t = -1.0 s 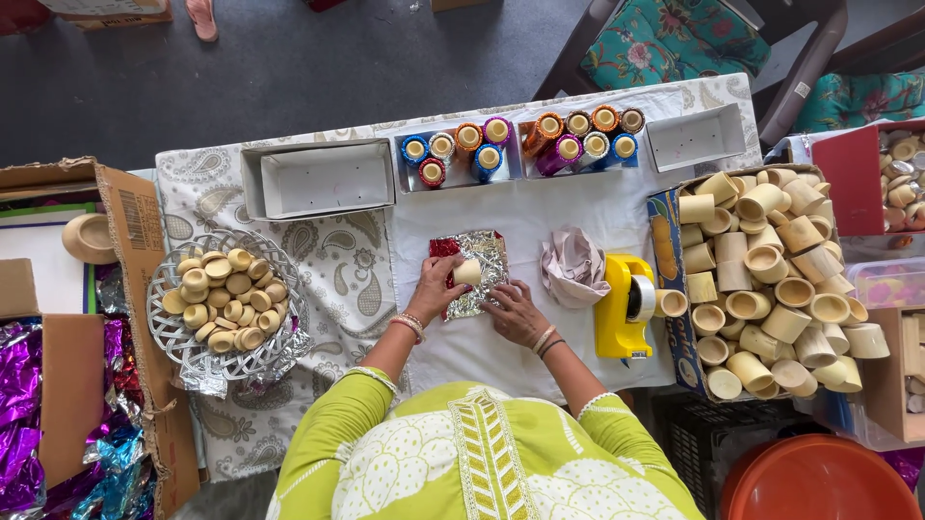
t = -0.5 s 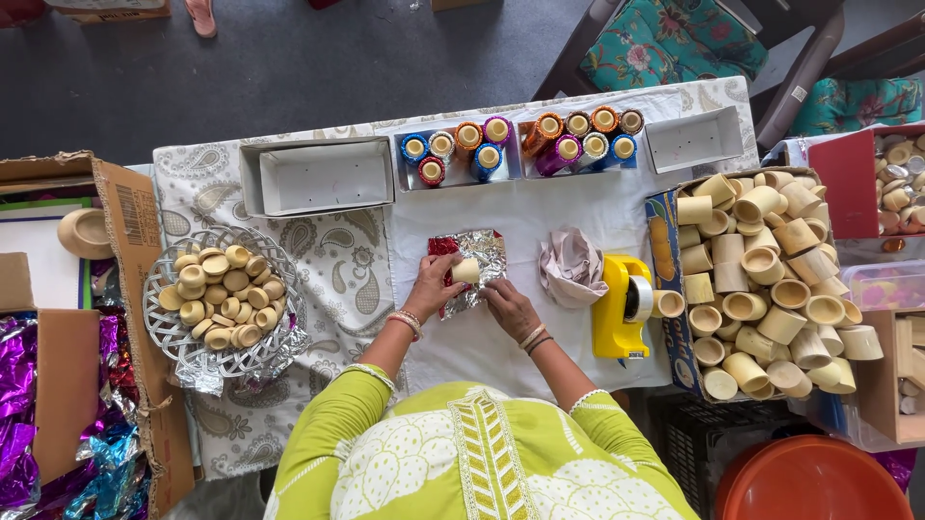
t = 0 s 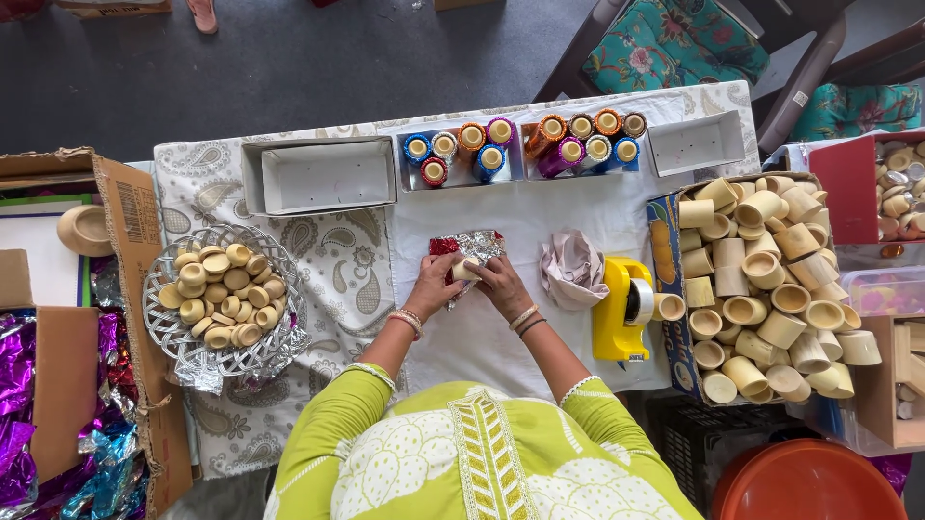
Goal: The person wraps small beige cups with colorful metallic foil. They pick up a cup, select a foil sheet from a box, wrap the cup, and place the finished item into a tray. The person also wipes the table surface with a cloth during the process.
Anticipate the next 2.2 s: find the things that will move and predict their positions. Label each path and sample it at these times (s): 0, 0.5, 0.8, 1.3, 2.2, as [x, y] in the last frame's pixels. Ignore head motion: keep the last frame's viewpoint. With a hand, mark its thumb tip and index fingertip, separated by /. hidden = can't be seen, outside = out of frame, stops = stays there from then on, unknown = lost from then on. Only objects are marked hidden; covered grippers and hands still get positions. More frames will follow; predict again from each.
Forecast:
left hand: [460, 286]/[462, 258] [462, 300]/[448, 260] [442, 269]/[440, 275] [427, 263]/[424, 259] [454, 265]/[457, 258]

